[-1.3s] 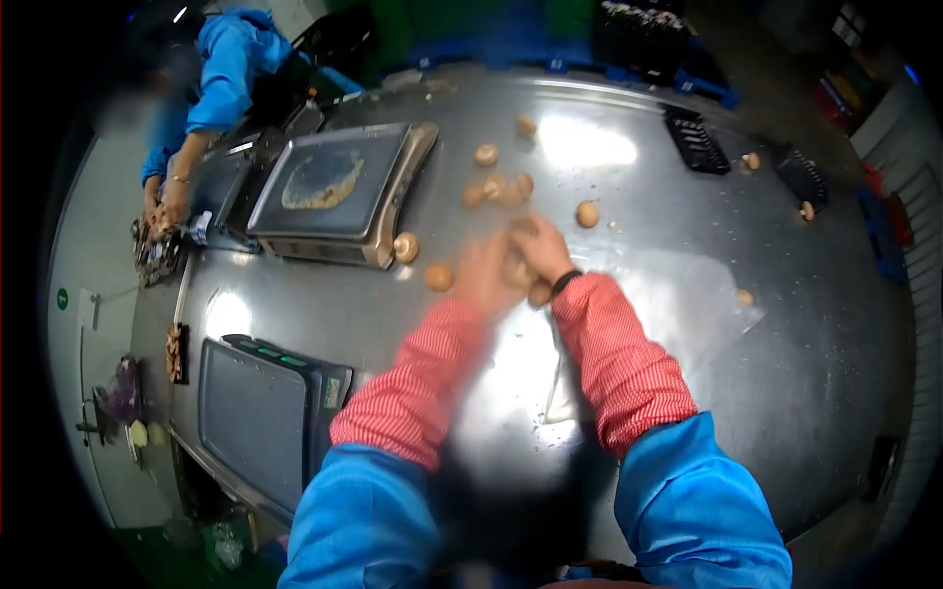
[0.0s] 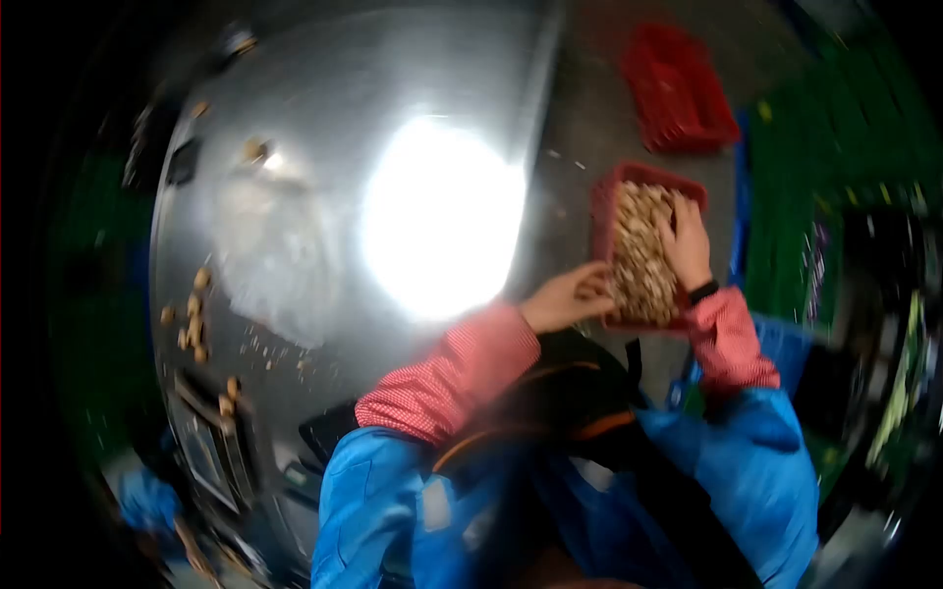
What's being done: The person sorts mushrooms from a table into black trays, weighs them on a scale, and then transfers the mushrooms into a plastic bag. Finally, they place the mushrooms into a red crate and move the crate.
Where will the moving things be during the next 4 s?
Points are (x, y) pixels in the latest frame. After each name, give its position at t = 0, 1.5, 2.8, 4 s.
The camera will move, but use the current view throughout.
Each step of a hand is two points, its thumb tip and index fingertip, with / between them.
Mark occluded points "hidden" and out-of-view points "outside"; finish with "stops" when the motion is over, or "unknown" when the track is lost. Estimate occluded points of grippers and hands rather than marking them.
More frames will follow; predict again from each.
handful of brown mushrooms: (193, 331) (199, 345) (410, 257) hidden
brown mushroom: hidden (242, 324) (273, 315) hidden
left hand: (613, 304)/(604, 265) (233, 385)/(222, 387) (280, 316)/(278, 310) (476, 318)/(498, 297)
right hand: (658, 214)/(666, 195) (195, 361)/(185, 355) (385, 273)/(373, 243) (624, 216)/(633, 211)

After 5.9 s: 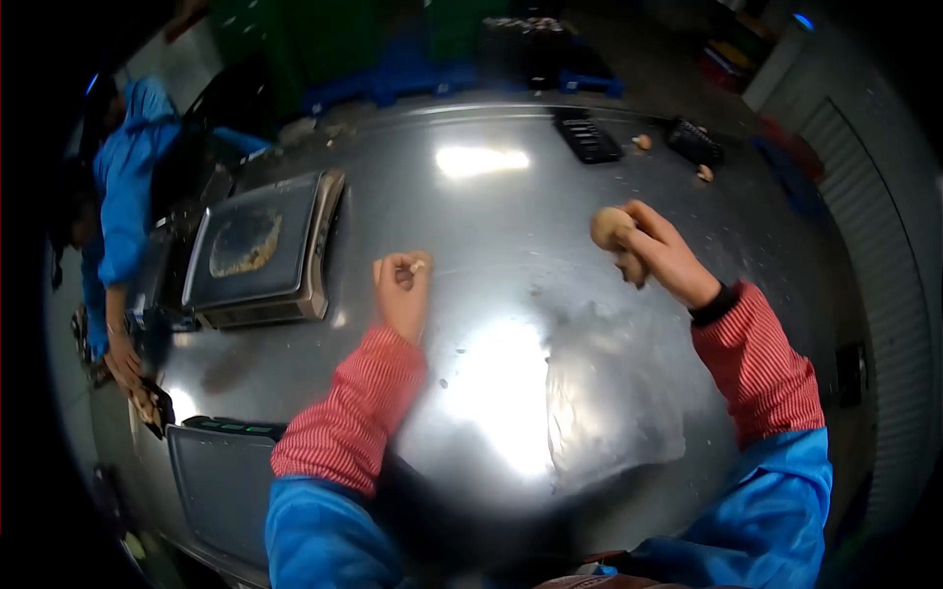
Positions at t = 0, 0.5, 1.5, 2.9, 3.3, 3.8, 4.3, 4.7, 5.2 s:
clear plastic bag: (614, 401) (614, 401) (534, 390) (510, 471) (544, 432) (570, 407) (563, 467) (615, 575) outside
brown mushroom: (631, 267) outside hidden hidden hidden hidden hidden hidden hidden
brown mushroom: (610, 227) outside hidden hidden hidden hidden hidden hidden hidden
brown mushroom: (642, 143) (642, 143) (642, 143) (641, 146) (685, 216) (743, 352) hidden hidden hidden
brown mushroom: (704, 174) (704, 174) (704, 174) hidden (663, 148) (730, 325) (717, 572) hidden hidden
left hand: (423, 264)/(417, 266) outside/(725, 586) (629, 401)/(624, 355) (602, 408)/(583, 383) (602, 403)/(583, 378) (601, 387)/(601, 371) (623, 468)/(617, 466) outside outside
right hand: (619, 231)/(608, 222) (726, 581)/(716, 568) (786, 380)/(783, 375) (646, 143)/(656, 140) (665, 146)/(664, 151) (753, 330)/(743, 334) (723, 577)/(719, 579) (710, 583)/(709, 574) (502, 557)/(513, 528)

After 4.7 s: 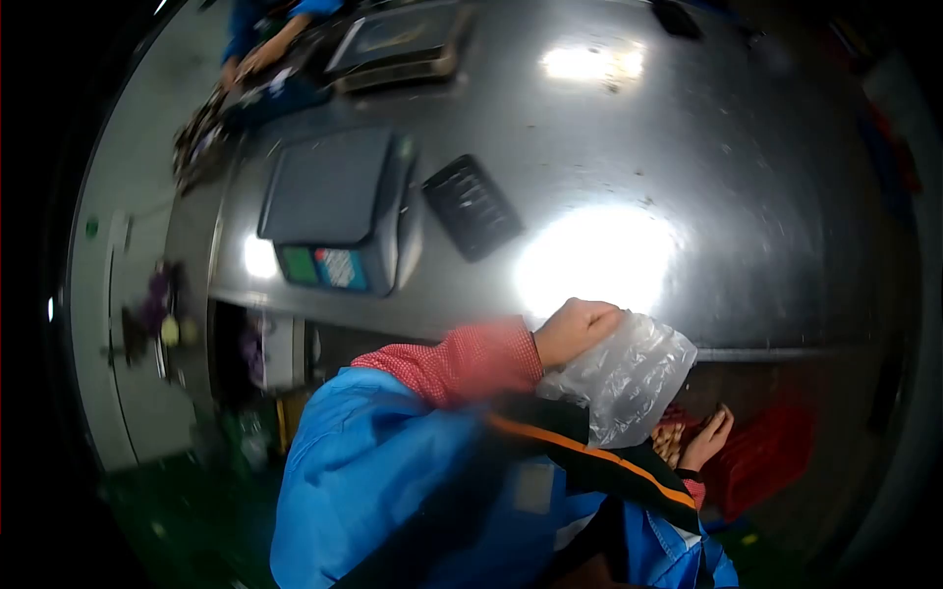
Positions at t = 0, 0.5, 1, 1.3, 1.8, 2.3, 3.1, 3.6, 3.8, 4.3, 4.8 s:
digital scale with blue keypad: (336, 206) (336, 206) (336, 206) (336, 206) (349, 208) (315, 210) (370, 210) (324, 218) (287, 274) (282, 433) (377, 370)
clear plastic bag: (626, 375) (453, 399) (381, 424) (310, 398) (186, 373) (189, 357) stops
black plastic tray: (471, 208) (471, 208) (517, 203) (480, 223) (495, 213) stops
left hand: (610, 315)/(599, 325) (420, 409)/(431, 404) (346, 452)/(351, 448) (280, 439)/(284, 437) (187, 374)/(175, 388) (275, 245)/(286, 242) (293, 236)/(305, 236) (282, 256)/(284, 248) (247, 321)/(249, 314) (266, 479)/(274, 470) (329, 382)/(343, 382)
right hand: (718, 412)/(718, 405) (532, 227)/(549, 211) (557, 218)/(561, 222) (465, 263)/(481, 256) (439, 236)/(448, 238) (335, 297)/(321, 275) (385, 254)/(392, 254) (421, 232)/(421, 226) (393, 282)/(397, 275) (320, 415)/(328, 410) (457, 362)/(463, 359)

